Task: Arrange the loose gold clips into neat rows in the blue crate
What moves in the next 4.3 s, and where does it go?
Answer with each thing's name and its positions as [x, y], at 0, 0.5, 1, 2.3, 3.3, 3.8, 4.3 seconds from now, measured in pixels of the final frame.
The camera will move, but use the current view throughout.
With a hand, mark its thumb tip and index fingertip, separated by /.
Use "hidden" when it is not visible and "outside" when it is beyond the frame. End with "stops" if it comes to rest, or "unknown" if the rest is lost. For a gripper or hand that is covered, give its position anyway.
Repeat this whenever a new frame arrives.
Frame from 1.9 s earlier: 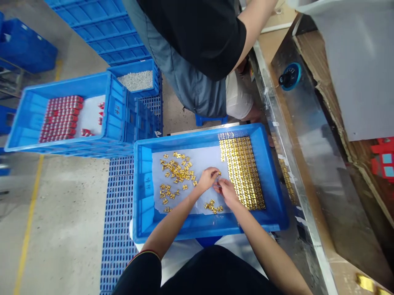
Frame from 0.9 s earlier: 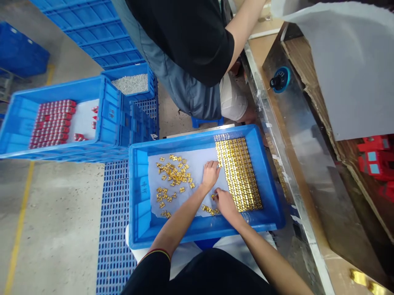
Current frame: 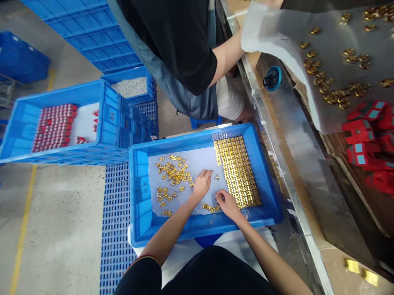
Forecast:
small gold clip: [217, 177] [213, 174] [215, 173] [221, 167] hidden hidden hidden
small gold clip: hidden hidden hidden [205, 184] [217, 172] [216, 172] [220, 171]
left hand: [209, 176]/[215, 172] [211, 175]/[216, 174] [215, 175]/[215, 173] [208, 182]/[210, 180] [215, 173]/[220, 173] [213, 175]/[217, 172] [218, 175]/[220, 172]
right hand: [216, 195]/[215, 196] [215, 203]/[212, 202] [213, 203]/[210, 203] unknown

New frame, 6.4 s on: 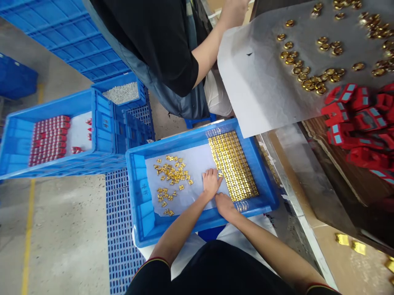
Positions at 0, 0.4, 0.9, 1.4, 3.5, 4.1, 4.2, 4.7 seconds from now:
small gold clip: [220, 175] [220, 173] [214, 187] [216, 182] [210, 185] [222, 181] stops
left hand: [221, 177]/[217, 174] [218, 174]/[218, 172] [215, 188]/[215, 185] [215, 181]/[218, 182] [210, 188]/[211, 184] [220, 185]/[223, 182] [221, 185]/[223, 182] [222, 199]/[221, 201]
right hand: [218, 198]/[214, 199] [221, 199]/[216, 201] [214, 187]/[217, 186] unknown

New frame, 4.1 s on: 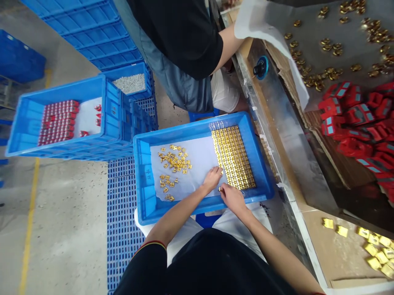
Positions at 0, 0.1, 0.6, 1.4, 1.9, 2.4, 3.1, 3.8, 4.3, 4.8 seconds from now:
small gold clip: [220, 189] [223, 187] [221, 184] [221, 177] [224, 176] [224, 176] [224, 176] hidden hidden hidden
small gold clip: hidden hidden hidden hidden hidden [185, 163] [216, 177] [223, 180] stops
left hand: [220, 175]/[223, 173] [221, 175]/[223, 172] [222, 184]/[220, 187] [219, 182]/[220, 179] [221, 171]/[217, 170] [189, 169]/[190, 164] [215, 180]/[217, 179] [220, 184]/[221, 181] [221, 182]/[222, 178] [193, 179]/[193, 179]
right hand: [223, 191]/[220, 191] [225, 189]/[222, 190] [224, 186]/[220, 188] [230, 188]/[225, 187] stops

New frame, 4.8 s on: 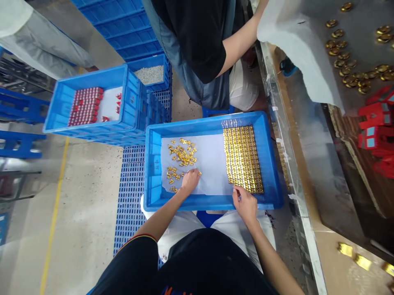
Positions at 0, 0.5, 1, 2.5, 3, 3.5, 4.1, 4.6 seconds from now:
small gold clip: [199, 173] [230, 189] [225, 184] [226, 190] [232, 189] [233, 188] [230, 190] hidden
small gold clip: hidden hidden hidden hidden hidden hidden [187, 151] [214, 131]
left hand: [199, 175]/[199, 175] [230, 191]/[227, 192] [222, 184]/[222, 185] [221, 190]/[224, 191] [227, 192]/[229, 190] [230, 192]/[231, 192] [190, 155]/[191, 154] [210, 134]/[215, 135]
right hand: [236, 189]/[233, 188] [242, 190]/[239, 188] [240, 191]/[236, 188] [245, 190]/[242, 188] [244, 190]/[241, 188] [244, 190]/[241, 187] [242, 189]/[240, 187] [241, 188]/[238, 186]

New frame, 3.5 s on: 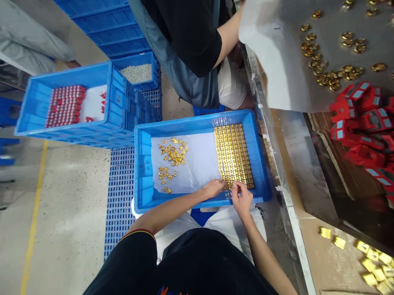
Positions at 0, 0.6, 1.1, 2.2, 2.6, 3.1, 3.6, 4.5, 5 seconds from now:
small gold clip: hidden [178, 151] [205, 130] [211, 129] stops
small gold clip: hidden hidden hidden [176, 140] [195, 139] [204, 139] [201, 137] [211, 133] [211, 133]
left hand: [222, 189]/[223, 189] [181, 154]/[182, 154] [201, 133]/[206, 134] [188, 139]/[187, 138] [194, 140]/[196, 141] [203, 140]/[204, 138] [201, 137]/[201, 135] [190, 159]/[192, 158] [176, 164]/[178, 158]
right hand: [235, 185]/[231, 183] [232, 184]/[231, 183] [232, 183]/[229, 182] [231, 184]/[228, 182] [231, 184]/[228, 183] [231, 184]/[228, 182] [230, 184]/[228, 182] [222, 181]/[220, 180] [193, 159]/[190, 159]

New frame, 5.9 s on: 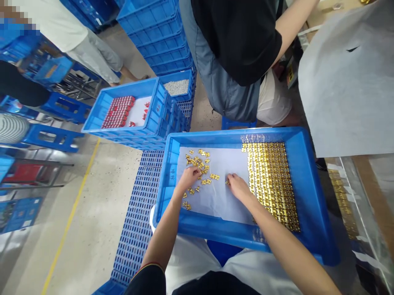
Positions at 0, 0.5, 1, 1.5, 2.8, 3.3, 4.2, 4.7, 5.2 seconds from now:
small gold clip: [200, 172] [230, 158] [240, 158] stops
small gold clip: [227, 179] [230, 181] [238, 171] [237, 169] [238, 167] [242, 165] stops
small gold clip: hidden hidden hidden [214, 177] [237, 173] [241, 169] stops
small gold clip: hidden hidden hidden [219, 192] [238, 182] [238, 179] [235, 174] [225, 174] [244, 181]
left hand: [200, 173]/[200, 177] [229, 160]/[229, 161] [237, 161]/[241, 158] [213, 180]/[216, 176] [236, 176]/[236, 172] [239, 171]/[242, 164] [233, 173]/[234, 170] [221, 176]/[224, 178] [239, 183]/[241, 181]
right hand: [231, 184]/[227, 181] [234, 182]/[230, 178] [240, 174]/[237, 173] [240, 174]/[241, 170] [241, 191]/[240, 189] [238, 189]/[235, 184] [232, 193]/[233, 193] [230, 195]/[230, 194] [231, 199]/[230, 199]

